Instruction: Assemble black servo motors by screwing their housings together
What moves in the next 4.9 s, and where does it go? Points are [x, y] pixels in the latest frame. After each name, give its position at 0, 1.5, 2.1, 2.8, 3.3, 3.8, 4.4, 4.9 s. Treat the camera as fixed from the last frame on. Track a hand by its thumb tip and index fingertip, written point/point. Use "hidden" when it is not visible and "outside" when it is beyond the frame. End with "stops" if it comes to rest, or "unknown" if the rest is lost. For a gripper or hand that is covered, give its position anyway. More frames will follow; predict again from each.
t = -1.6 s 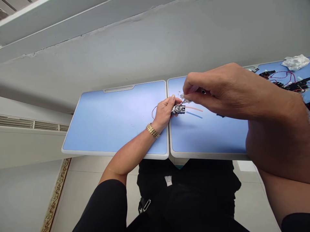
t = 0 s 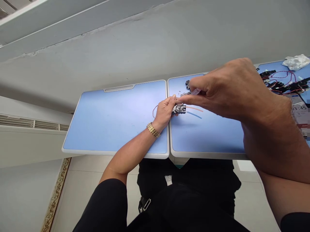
right hand: [178, 98]/[195, 99] [186, 95]/[184, 97] [181, 92]/[179, 96] [186, 94]/[184, 97] [178, 91]/[190, 97] unknown

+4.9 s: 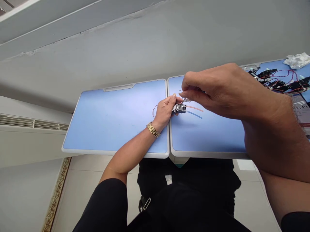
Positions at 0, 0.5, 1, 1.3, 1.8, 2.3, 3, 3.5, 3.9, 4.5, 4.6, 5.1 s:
right hand: [184, 93]/[182, 97] [185, 92]/[184, 92] [183, 91]/[194, 95] [186, 91]/[183, 94] [184, 92]/[182, 93] [185, 91]/[190, 96] [183, 94]/[187, 95] [184, 91]/[182, 97] [185, 91]/[185, 96] [179, 91]/[196, 96] [181, 88]/[196, 95] [183, 90]/[183, 92]

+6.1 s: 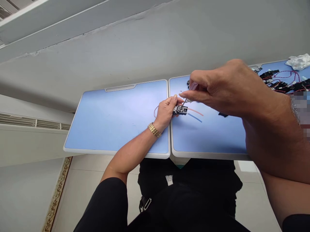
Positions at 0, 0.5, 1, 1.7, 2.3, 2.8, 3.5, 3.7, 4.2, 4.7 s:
black servo motor with wires: [180, 110] [182, 108] [181, 105] [179, 104] [175, 103] [176, 103] [181, 104] [184, 105] [183, 105] [181, 103]
clear-handled screwdriver: [192, 88] [192, 88] [201, 79] [206, 73] [202, 74] [204, 76] [200, 75] [200, 75] [204, 74] [203, 78]
left hand: [179, 92]/[181, 105] [181, 97]/[184, 104] [191, 109]/[188, 102] [189, 108]/[185, 98] [186, 105]/[182, 96] [184, 105]/[183, 99] [188, 102]/[187, 99] [190, 105]/[189, 100] [191, 109]/[190, 99] [189, 108]/[187, 97]
right hand: [183, 93]/[192, 94] [183, 92]/[194, 94] [191, 82]/[208, 84] [193, 73]/[210, 85] [191, 75]/[206, 84] [191, 77]/[201, 84] [188, 79]/[198, 83] [190, 77]/[194, 83] [194, 77]/[197, 80] [195, 82]/[195, 82]

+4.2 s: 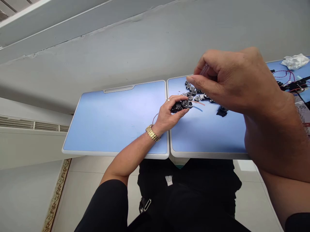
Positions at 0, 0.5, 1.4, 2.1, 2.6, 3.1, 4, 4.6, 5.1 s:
clear-handled screwdriver: [201, 75] [200, 79] [197, 90] [193, 99] [190, 100] [186, 100] [191, 101] [199, 98] [213, 86]
left hand: [190, 110]/[188, 99] [187, 108]/[185, 97] [187, 107]/[185, 98] [192, 111]/[189, 106] [189, 110]/[191, 104] [186, 107]/[188, 103] [183, 104]/[186, 98] [184, 103]/[185, 96] [187, 107]/[182, 100]
right hand: [192, 78]/[195, 81] [192, 83]/[193, 83] [190, 92]/[188, 96] [191, 100]/[188, 107] [196, 106]/[197, 112] [188, 106]/[187, 112] [185, 105]/[192, 108] [192, 100]/[195, 103] [197, 89]/[204, 82]

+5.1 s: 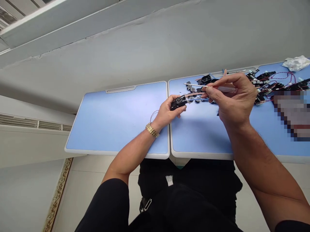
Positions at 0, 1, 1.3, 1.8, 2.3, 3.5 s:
black servo motor with wires: [179, 102] [181, 105] [182, 104] [188, 101] [186, 101] [188, 103]
clear-handled screwdriver: [213, 87] [201, 102] [200, 102] [207, 95] [206, 92] [201, 92]
left hand: [188, 108]/[183, 100] [183, 111]/[185, 99] [180, 112]/[184, 99] [177, 109]/[184, 96] [184, 110]/[186, 95] [178, 98]/[183, 95]
right hand: [197, 90]/[204, 83] [188, 109]/[191, 108] [188, 108]/[197, 110] [196, 105]/[203, 108] [191, 100]/[198, 103] [195, 98]/[193, 102]

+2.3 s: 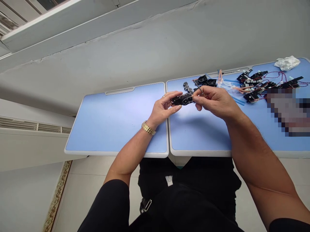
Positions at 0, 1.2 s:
left hand: [181, 109]/[183, 95] [175, 98]/[180, 95]

